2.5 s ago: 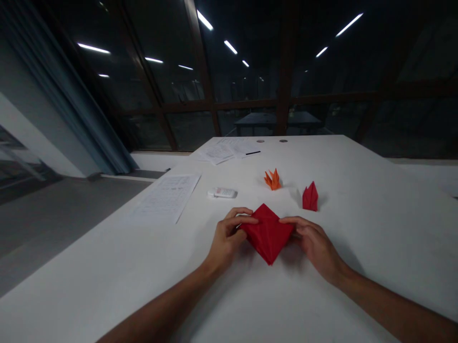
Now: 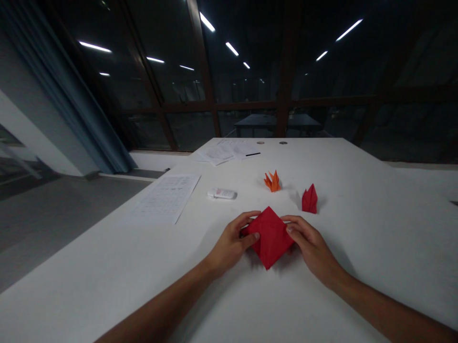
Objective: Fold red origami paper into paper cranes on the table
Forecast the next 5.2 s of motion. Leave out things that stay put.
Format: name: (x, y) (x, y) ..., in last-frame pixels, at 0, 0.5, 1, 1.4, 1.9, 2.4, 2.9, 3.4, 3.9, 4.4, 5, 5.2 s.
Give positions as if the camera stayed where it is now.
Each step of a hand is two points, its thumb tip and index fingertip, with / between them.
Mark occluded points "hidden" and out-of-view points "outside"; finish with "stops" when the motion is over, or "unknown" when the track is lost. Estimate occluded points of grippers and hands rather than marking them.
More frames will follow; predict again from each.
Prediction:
red origami paper: (268, 236) (269, 236) (262, 229) (262, 231) (265, 234) (265, 238) (272, 240) (267, 233) (274, 238) (271, 237) (274, 249) (273, 248)
left hand: (262, 235)/(262, 215) (262, 233)/(263, 214) (255, 227)/(252, 207) (257, 228)/(254, 211) (256, 232)/(256, 221) (256, 231)/(257, 227) (263, 237)/(262, 229) (258, 243)/(260, 231) (270, 262)/(271, 245) (274, 264)/(270, 241) (268, 254)/(271, 254) (256, 253)/(274, 241)
right hand: (286, 226)/(280, 222) (285, 227)/(279, 220) (289, 229)/(280, 217) (285, 234)/(280, 223) (286, 232)/(283, 231) (285, 235)/(281, 234) (289, 227)/(286, 231) (288, 238)/(284, 221) (291, 236)/(280, 225) (288, 240)/(279, 236) (278, 238)/(276, 232) (277, 250)/(282, 250)

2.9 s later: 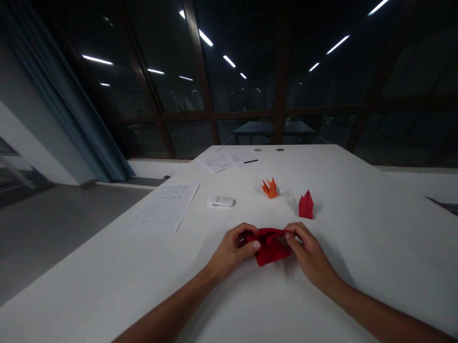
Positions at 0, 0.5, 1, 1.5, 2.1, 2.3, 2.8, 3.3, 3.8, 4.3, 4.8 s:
red origami paper: (270, 246) (266, 239) (272, 244) (270, 243) (273, 254) (272, 254) (270, 252) (268, 250) (268, 253) (267, 254) (266, 264)
left hand: (261, 242)/(261, 235) (258, 248)/(259, 237) (269, 267)/(270, 251) (273, 269)/(269, 246) (267, 259)/(270, 260) (256, 259)/(273, 246) (255, 260)/(265, 242) (265, 263)/(266, 247) (266, 253)/(265, 254) (264, 248)/(265, 243) (262, 253)/(268, 235)
right hand: (287, 233)/(284, 236) (286, 243)/(282, 227) (289, 241)/(278, 231) (286, 245)/(277, 241) (277, 243)/(274, 237) (276, 255)/(280, 255) (271, 275)/(277, 263) (276, 265)/(272, 261) (276, 265)/(273, 264) (274, 268)/(266, 259) (275, 262)/(266, 258)

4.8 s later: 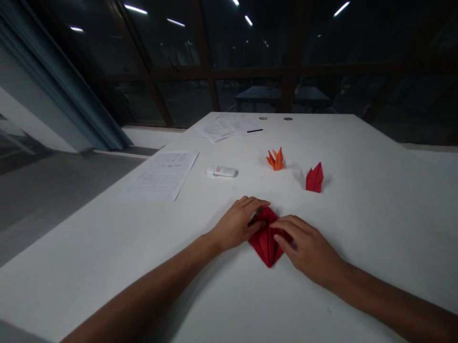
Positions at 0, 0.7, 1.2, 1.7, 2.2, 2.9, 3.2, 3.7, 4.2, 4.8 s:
left hand: (264, 224)/(271, 207) (265, 225)/(272, 210) (265, 226)/(270, 216) (264, 225)/(268, 220) (261, 222)/(267, 216) (262, 231)/(266, 232) (258, 229)/(265, 227) (252, 221)/(261, 221) (258, 219)/(258, 213) (258, 222)/(265, 221)
right hand: (278, 234)/(268, 230) (273, 235)/(270, 212) (265, 266)/(265, 253) (266, 265)/(261, 241) (265, 269)/(262, 234) (273, 246)/(264, 235) (271, 250)/(262, 232) (270, 249)/(260, 233) (271, 249)/(260, 232) (273, 245)/(267, 219)

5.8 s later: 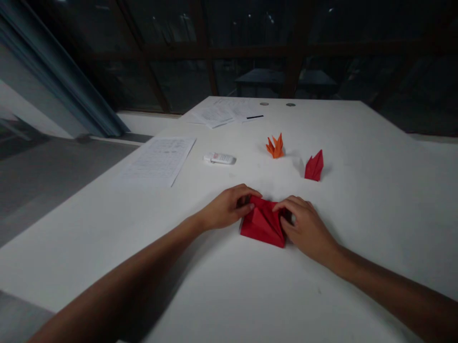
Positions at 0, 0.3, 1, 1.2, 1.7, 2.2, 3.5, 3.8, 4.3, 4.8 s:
red origami paper: (263, 221) (276, 226) (276, 230) (275, 227) (271, 223) (269, 224) (255, 224) (258, 221) (251, 225) (257, 221)
left hand: (253, 207)/(262, 199) (262, 223)/(262, 209) (273, 222)/(268, 210) (271, 213)/(270, 205) (264, 210)/(262, 206) (263, 199)/(256, 213) (246, 197)/(247, 182) (244, 194)/(250, 184) (243, 189)/(247, 183) (248, 187)/(248, 186)
right hand: (282, 217)/(274, 215) (282, 207)/(279, 207) (280, 207)/(279, 209) (282, 204)/(280, 207) (277, 213)/(278, 202) (281, 215)/(276, 201) (268, 235)/(258, 224) (275, 233)/(264, 221) (260, 266)/(257, 249) (260, 250)/(268, 241)

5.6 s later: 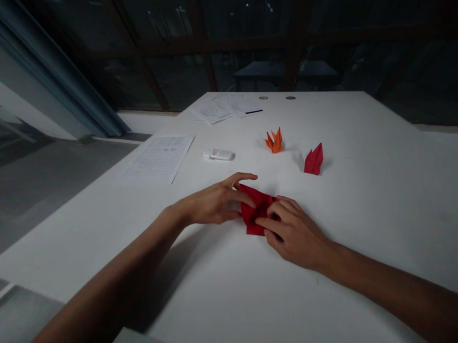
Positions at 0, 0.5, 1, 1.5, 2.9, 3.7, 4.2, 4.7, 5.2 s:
red origami paper: (258, 210) (263, 213) (265, 214) (263, 214) (268, 220) (277, 199) (267, 218) (269, 221) (261, 225)
left hand: (242, 215)/(258, 210) (248, 209)/(249, 208) (247, 219)/(254, 215) (255, 225)/(257, 222) (250, 211)/(261, 202) (248, 193)/(253, 194) (256, 218)/(258, 216) (260, 218)/(268, 193) (254, 227)/(267, 198)
right hand: (267, 230)/(257, 227) (269, 221)/(270, 226) (266, 225)/(262, 217) (265, 225)/(267, 229) (273, 210)/(270, 198) (286, 204)/(284, 203) (276, 214)/(274, 212) (278, 204)/(274, 193) (283, 221)/(266, 214)

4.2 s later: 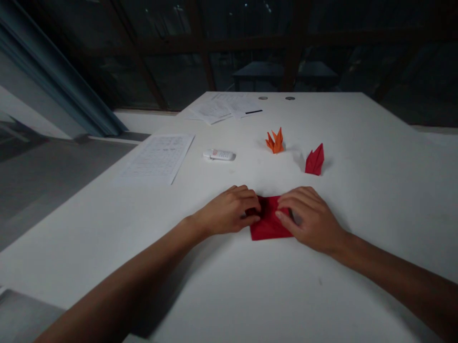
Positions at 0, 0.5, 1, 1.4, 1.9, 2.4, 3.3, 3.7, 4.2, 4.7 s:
red origami paper: (270, 219) (271, 222) (264, 226) (264, 227) (262, 228) (256, 226) (259, 218) (260, 212) (263, 217) (261, 222)
left hand: (259, 219)/(260, 217) (263, 219)/(270, 193) (257, 228)/(270, 199) (263, 225)/(272, 207) (263, 227)/(269, 209) (249, 240)/(269, 206) (254, 235)/(260, 223) (257, 218)/(263, 194) (258, 214)/(268, 193) (256, 232)/(272, 206)
right hand: (279, 215)/(277, 213) (281, 205)/(276, 194) (286, 222)/(269, 215) (279, 208)/(274, 210) (277, 216)/(275, 204) (264, 250)/(261, 232) (268, 234)/(265, 232) (265, 238)/(258, 228) (260, 249)/(256, 228) (268, 233)/(263, 226)

